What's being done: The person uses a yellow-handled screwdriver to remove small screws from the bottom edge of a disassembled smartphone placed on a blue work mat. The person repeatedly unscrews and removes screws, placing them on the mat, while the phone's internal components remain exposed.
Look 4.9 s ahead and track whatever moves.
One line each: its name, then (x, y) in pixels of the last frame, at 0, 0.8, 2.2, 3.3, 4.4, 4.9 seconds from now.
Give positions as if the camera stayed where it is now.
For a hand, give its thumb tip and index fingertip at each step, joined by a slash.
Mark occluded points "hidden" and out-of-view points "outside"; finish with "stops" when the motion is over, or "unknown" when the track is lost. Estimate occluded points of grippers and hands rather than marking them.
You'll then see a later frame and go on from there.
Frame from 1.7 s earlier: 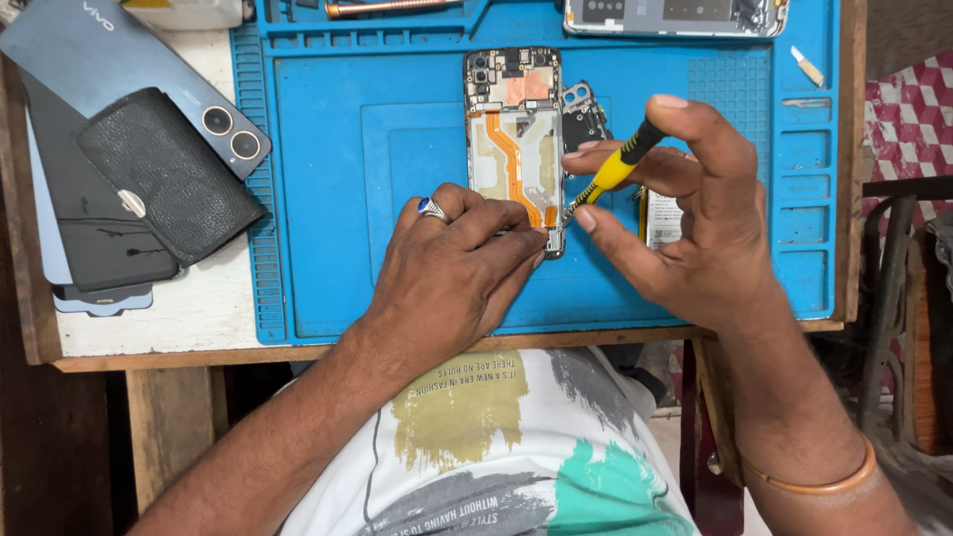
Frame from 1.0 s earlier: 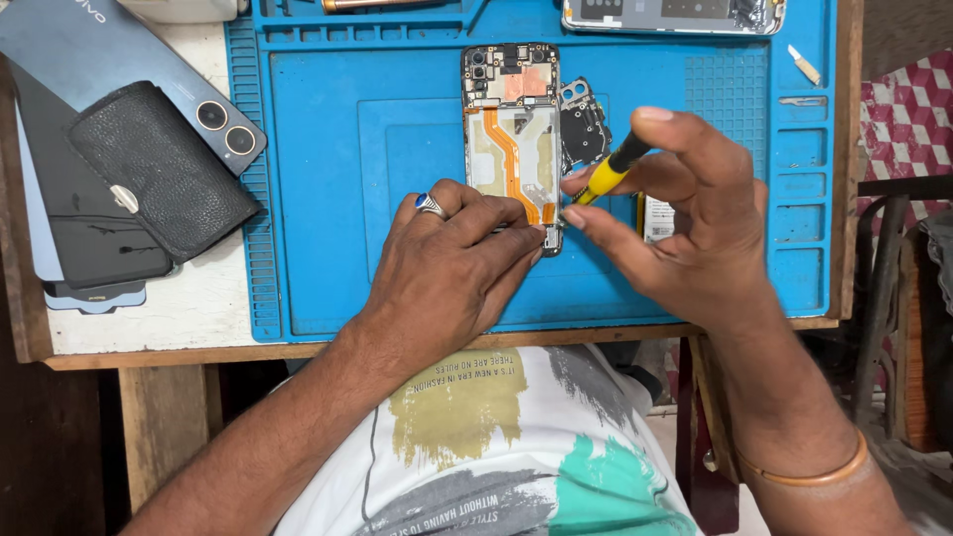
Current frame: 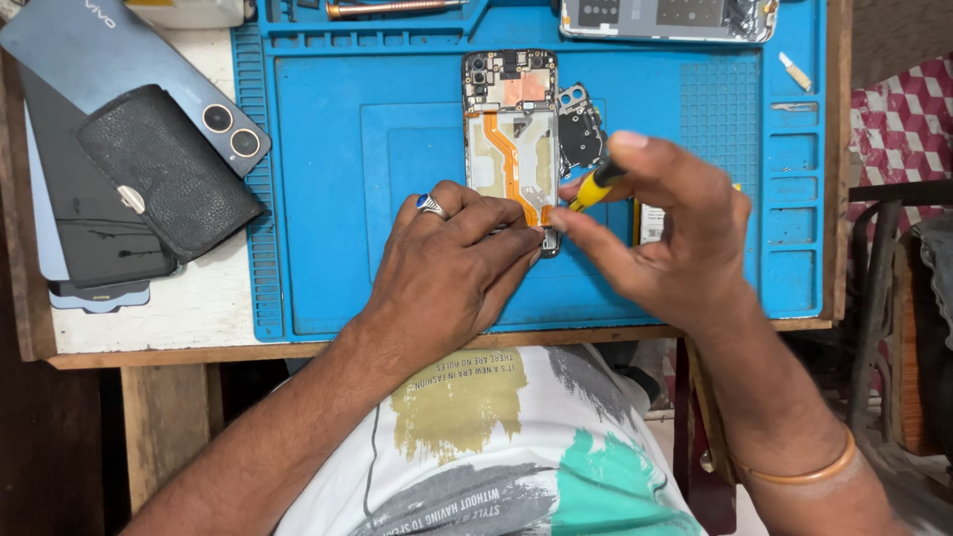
yellow and black screwdriver: (594, 188) (602, 166) (596, 175) (601, 184) (645, 147) (622, 152)
right hand: (561, 213)/(635, 134) (562, 214)/(644, 123) (561, 207)/(640, 119) (552, 197)/(671, 131) (583, 184)/(715, 84) (565, 188)/(685, 82)

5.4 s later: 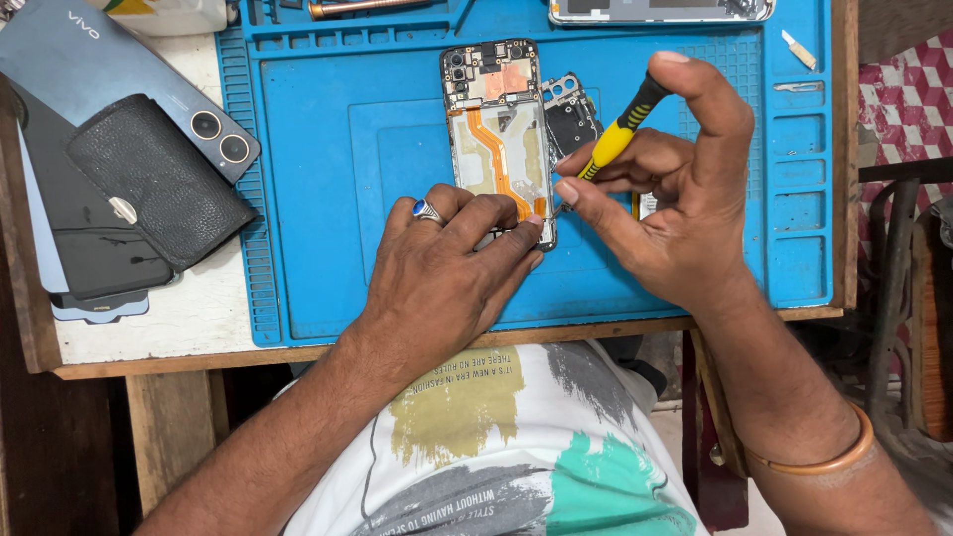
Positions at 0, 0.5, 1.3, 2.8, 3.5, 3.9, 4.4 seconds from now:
yellow and black screwdriver: (612, 143) (616, 143) (577, 184) (675, 129) (476, 156) (452, 187) (546, 142)
opened smartphone with orange flex cable: (497, 144) (498, 145) (495, 150) (496, 153) (476, 147) stops
left hand: (535, 267)/(533, 231) (535, 267)/(532, 235) (533, 271)/(533, 233) (500, 274)/(494, 216) (346, 244)/(335, 223) (348, 243)/(338, 223) (425, 293)/(421, 242)
right hand: (568, 184)/(669, 74) (574, 182)/(674, 74) (550, 208)/(611, 137) (613, 162)/(749, 59) (469, 185)/(512, 102) (452, 208)/(483, 149) (513, 182)/(611, 62)

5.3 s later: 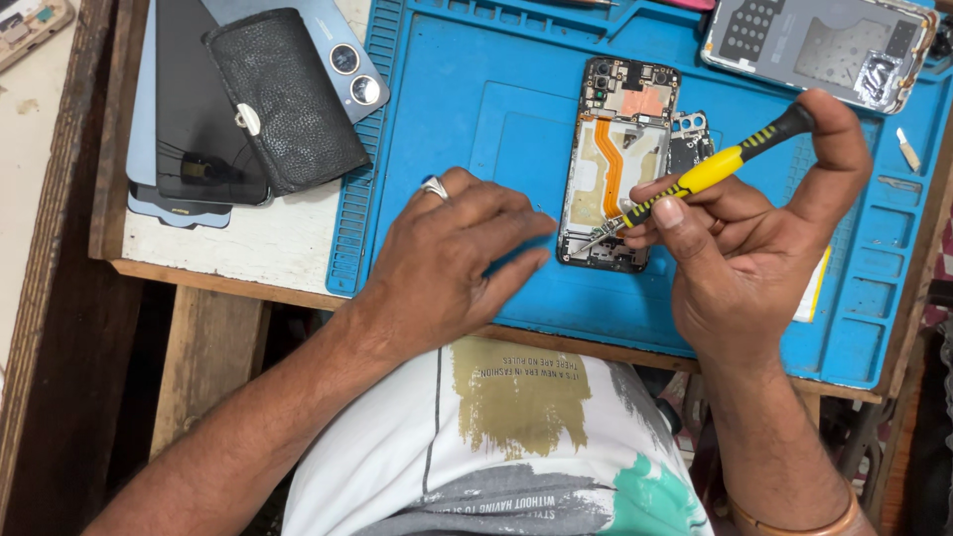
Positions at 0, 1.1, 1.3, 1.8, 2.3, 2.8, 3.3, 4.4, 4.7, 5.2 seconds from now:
yellow and black screwdriver: (710, 170) (713, 233) (699, 251) (842, 214) (782, 220) (818, 214) (802, 214) (717, 214) (724, 211) (728, 201)
left hand: (544, 262)/(546, 233) (558, 280)/(557, 261) (561, 279)/(558, 257) (602, 286)/(615, 262) (606, 279)/(624, 261) (616, 275)/(616, 238) (612, 269)/(604, 243) (583, 271)/(590, 243) (582, 272)/(589, 241) (586, 283)/(593, 244)
right hand: (664, 196)/(808, 111) (662, 254)/(673, 233) (653, 253)/(670, 231) (783, 240)/(945, 199) (736, 237)/(888, 183) (765, 236)/(933, 187) (757, 239)/(916, 191) (684, 239)/(806, 183) (689, 232)/(810, 175) (692, 223)/(820, 150)

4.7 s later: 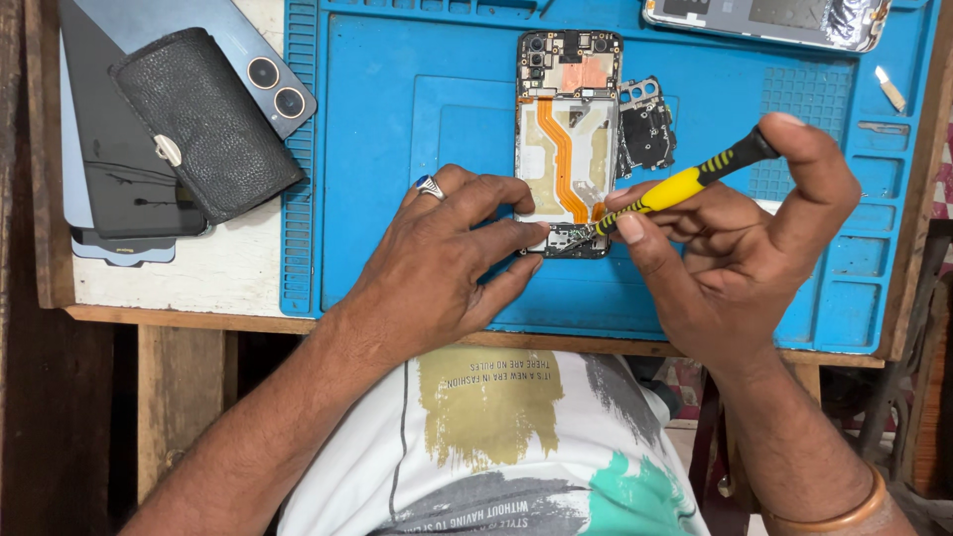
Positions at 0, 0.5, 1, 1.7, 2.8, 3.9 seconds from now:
yellow and black screwdriver: (672, 189) (676, 176) (667, 179) (674, 264) (658, 219) (660, 177)
left hand: (532, 270)/(536, 236) (536, 282)/(540, 239) (543, 296)/(538, 271) (542, 299)/(533, 273) (535, 274)/(534, 242) (534, 274)/(532, 245)
right hand: (641, 214)/(756, 139) (642, 204)/(767, 108) (629, 208)/(745, 111) (620, 278)/(732, 238) (629, 240)/(755, 181) (633, 206)/(756, 108)

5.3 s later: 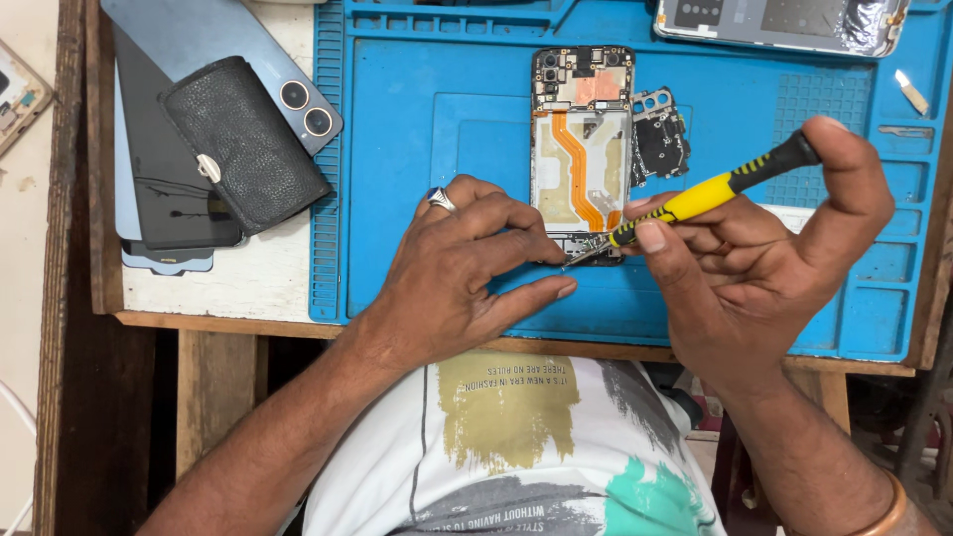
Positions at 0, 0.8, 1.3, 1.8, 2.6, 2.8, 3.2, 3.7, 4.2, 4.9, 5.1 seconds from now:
yellow and black screwdriver: (700, 197) (659, 248) (732, 203) (700, 208) (690, 190) (687, 194) (709, 195) (718, 188) (715, 207) (713, 236) (713, 218)
left hand: (568, 300)/(553, 262) (558, 289)/(549, 267) (566, 272)/(563, 250) (564, 275)/(558, 256) (565, 276)/(559, 256) (565, 276)/(558, 256) (569, 281)/(562, 251) (593, 301)/(575, 269) (583, 285)/(567, 275) (585, 292)/(566, 267) (582, 283)/(570, 254)
right hand: (661, 231)/(790, 157) (621, 264)/(751, 198) (699, 234)/(833, 161) (671, 235)/(795, 170) (666, 223)/(785, 142) (665, 227)/(780, 148) (683, 226)/(811, 148) (683, 212)/(817, 143) (679, 239)/(766, 161) (672, 255)/(815, 199) (677, 242)/(815, 183)

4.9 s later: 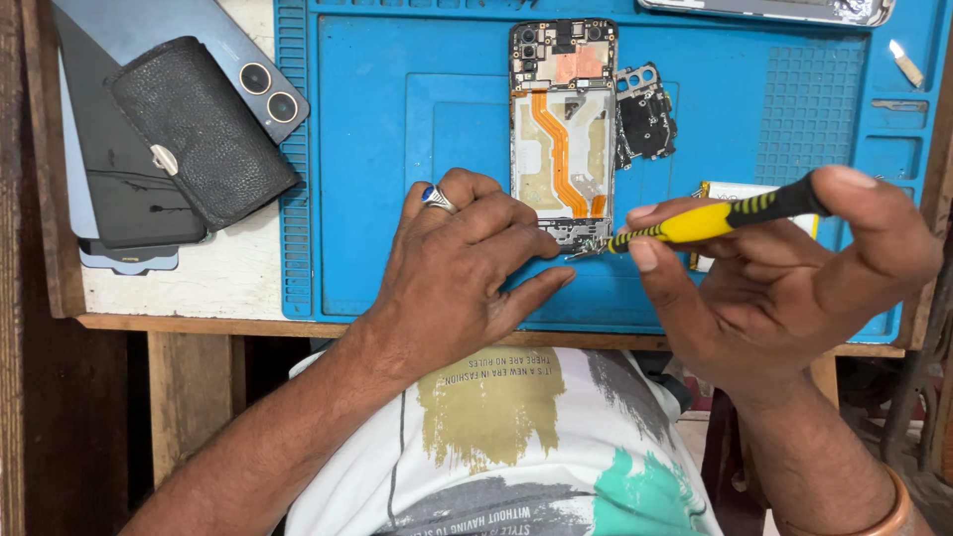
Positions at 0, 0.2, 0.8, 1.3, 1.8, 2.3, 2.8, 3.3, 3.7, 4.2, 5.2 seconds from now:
yellow and black screwdriver: (695, 223) (696, 204) (675, 208) (667, 210) (653, 212) (637, 217) (639, 217) (644, 208) (637, 207) (641, 217) (636, 223)
left hand: (565, 283)/(546, 257) (563, 274)/(550, 243) (561, 264)/(555, 249) (560, 266)/(557, 248) (555, 265)/(554, 247) (553, 266)/(554, 246) (552, 267)/(553, 247) (539, 267)/(552, 247) (538, 266)/(537, 247) stops
right hand: (654, 243)/(802, 183) (659, 229)/(802, 166) (644, 225)/(773, 162) (640, 227)/(763, 169) (624, 230)/(738, 172) (614, 252)/(707, 167) (593, 248)/(701, 164) (590, 243)/(710, 156) (588, 258)/(691, 160) (594, 248)/(700, 165) (587, 251)/(694, 162)

